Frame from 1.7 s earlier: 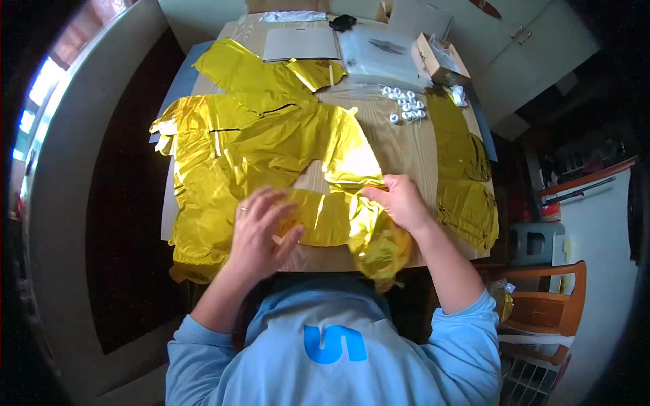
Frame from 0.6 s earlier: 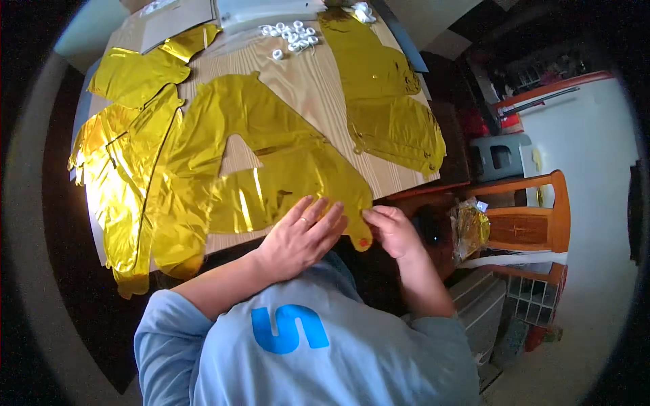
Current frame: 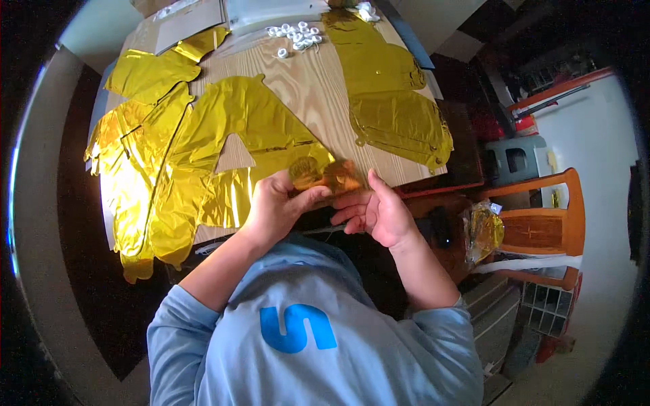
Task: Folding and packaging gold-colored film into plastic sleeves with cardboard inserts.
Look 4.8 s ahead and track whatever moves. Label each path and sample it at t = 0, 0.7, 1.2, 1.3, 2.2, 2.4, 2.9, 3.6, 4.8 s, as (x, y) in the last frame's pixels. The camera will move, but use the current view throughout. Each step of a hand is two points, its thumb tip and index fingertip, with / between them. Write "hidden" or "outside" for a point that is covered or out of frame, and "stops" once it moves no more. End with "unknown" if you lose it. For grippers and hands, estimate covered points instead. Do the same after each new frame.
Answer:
gold foil letter A balloon: (259, 147) (239, 148) (209, 148) (200, 159) (203, 66) (153, 43) (128, 38) (140, 52) (245, 129)
left hand: (323, 188)/(317, 189) (296, 173)/(284, 169) (280, 244)/(287, 214) (280, 260)/(290, 239) (213, 215)/(201, 177) (184, 170)/(168, 139) (125, 161)/(120, 140) (108, 173)/(110, 176) (216, 170)/(217, 138)
right hand: (366, 175)/(338, 196) (327, 166)/(331, 153) (272, 139)/(278, 145) (262, 125)/(267, 133) unknown

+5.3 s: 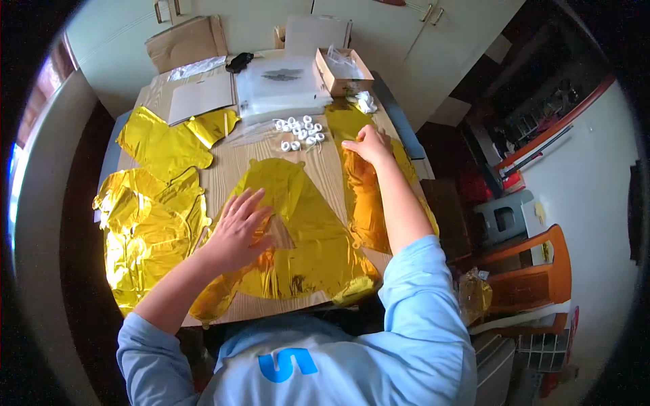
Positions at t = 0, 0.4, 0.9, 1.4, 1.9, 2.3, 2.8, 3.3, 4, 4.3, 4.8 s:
gold foil bottle-shaped balloon: (368, 188) (371, 183) (369, 187) (370, 182) (373, 177) (495, 179) (561, 256) (288, 237) (285, 208) (291, 215) (287, 224)
left hand: (269, 240)/(270, 207) (346, 154)/(342, 141) (356, 144)/(357, 126) (353, 145)/(346, 130) (350, 155)/(358, 139) (364, 165)/(356, 133) (370, 169)/(363, 130) (260, 147)/(272, 147) (246, 138)/(246, 140) (218, 160)/(208, 147) (170, 221)/(149, 203)
right hand: (347, 143)/(362, 138) (367, 137)/(368, 139) (360, 142)/(365, 137) (369, 140)/(372, 138) (375, 138)/(375, 137) (537, 186)/(539, 173) (582, 210)/(580, 200) (264, 202)/(269, 199) (278, 172)/(281, 149) (276, 188)/(285, 167) (248, 188)/(269, 181)

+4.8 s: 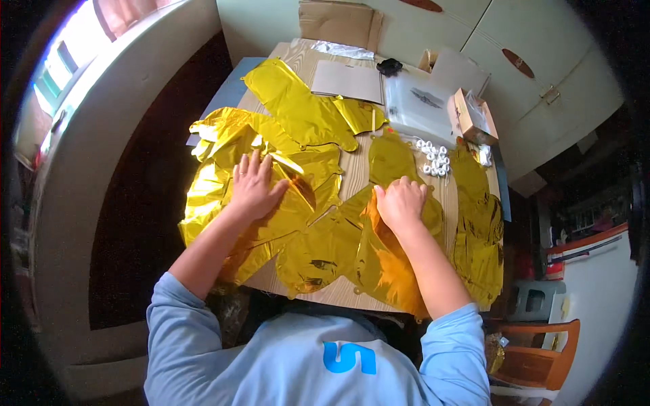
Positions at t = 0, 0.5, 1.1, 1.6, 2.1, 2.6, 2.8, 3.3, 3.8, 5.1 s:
gold foil goblet-shaped balloon: (305, 114) (305, 114) (306, 103) (306, 105) (309, 106) (307, 103) (314, 107) (317, 99) (260, 60) (506, 211)
left hand: (284, 182)/(266, 154) (328, 157)/(331, 140) (340, 128)/(334, 128) (337, 143)/(346, 140) (344, 142)/(342, 138) (342, 125)/(338, 121) (336, 97)/(334, 94) (331, 81)/(326, 62) (228, 10)/(229, 8) (355, 300)/(371, 278)
right hand: (377, 188)/(396, 190) (365, 174)/(372, 163) (358, 146)/(360, 138) (373, 137)/(377, 134) (399, 125)/(400, 124) (353, 142)/(352, 139) (353, 147)/(352, 142) (332, 131)/(339, 127) (325, 142)/(332, 116) (551, 227)/(554, 206)

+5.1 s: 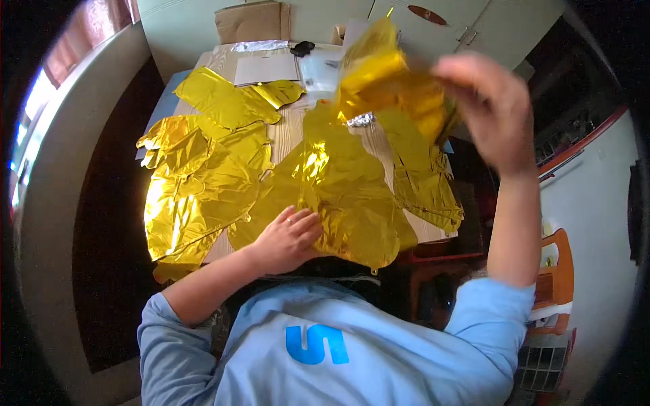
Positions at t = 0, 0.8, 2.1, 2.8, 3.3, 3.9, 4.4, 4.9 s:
gold foil bottle-shaped balloon: (340, 183) (340, 183) (340, 207) (343, 207) (343, 205) (324, 202) (320, 203) (342, 207)
gold foil goblet-shaped balloon: (391, 89) (334, 203) (342, 213) (346, 211) (347, 209) (329, 207) (325, 208) (347, 211)
left hand: (315, 253)/(324, 227) (286, 213)/(294, 195) (310, 198)/(319, 175) (311, 200)/(319, 175) (324, 214)/(336, 190) (323, 208)/(338, 193) (319, 212)/(339, 192) (325, 217)/(339, 189)
right hand: (442, 85)/(436, 68) (360, 267)/(355, 262) (375, 275)/(364, 268) (374, 254)/(379, 240) (385, 251)/(387, 243) (360, 264)/(360, 241) (356, 271)/(369, 227) (380, 252)/(373, 248)

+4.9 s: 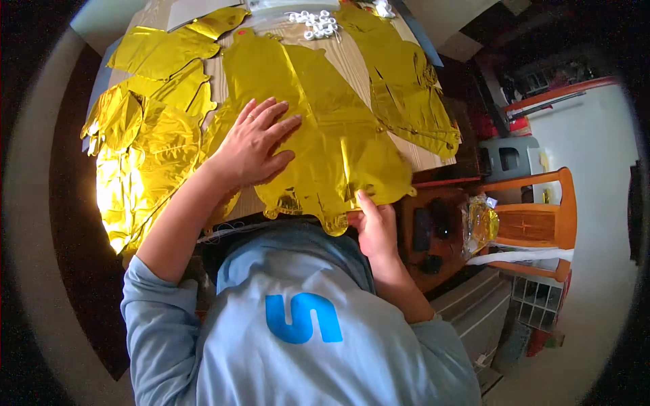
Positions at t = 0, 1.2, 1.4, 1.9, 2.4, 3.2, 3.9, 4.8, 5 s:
gold foil bottle-shaped balloon: (310, 137) (309, 139) (309, 140) (309, 136) (304, 134) (297, 130) (302, 132) (280, 131) (277, 130)
gold foil goblet-shaped balloon: (312, 143) (311, 145) (311, 146) (311, 142) (308, 140) (302, 136) (307, 138) (283, 139) (281, 138)
left hand: (285, 155)/(297, 117) (297, 177)/(303, 137) (297, 175)/(304, 136) (299, 168)/(306, 130) (303, 170)/(307, 131) (305, 168)/(305, 129) (308, 165)/(318, 145) (301, 174)/(315, 136) (298, 165)/(311, 133)
right hand: (360, 189)/(352, 184) (362, 191)/(358, 188) (361, 191)/(360, 185) (365, 184)/(356, 182) (363, 184)/(360, 179) (363, 185)/(361, 178) (360, 185)/(365, 174) (336, 189)/(328, 164) (336, 192)/(327, 165)

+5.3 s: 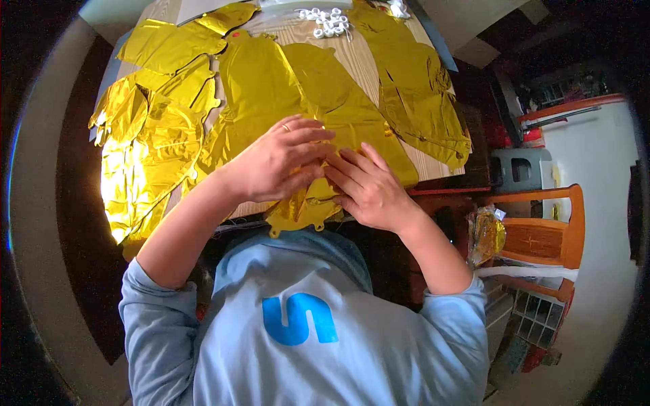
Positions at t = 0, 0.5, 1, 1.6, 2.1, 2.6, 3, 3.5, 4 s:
left hand: (315, 168)/(326, 147) (313, 173)/(332, 153) (306, 175)/(328, 152) (313, 173)/(332, 151) (311, 176)/(332, 153) (309, 174)/(332, 152) (309, 176)/(330, 152) (288, 148)/(302, 125) (305, 146)/(319, 124)
right hand: (338, 199)/(331, 170) (337, 203)/(332, 174) (343, 199)/(348, 219) (344, 216)/(341, 214) (345, 212)/(333, 210) (347, 215)/(336, 213) (356, 192)/(342, 207) (343, 193)/(339, 211) (340, 195)/(335, 208)

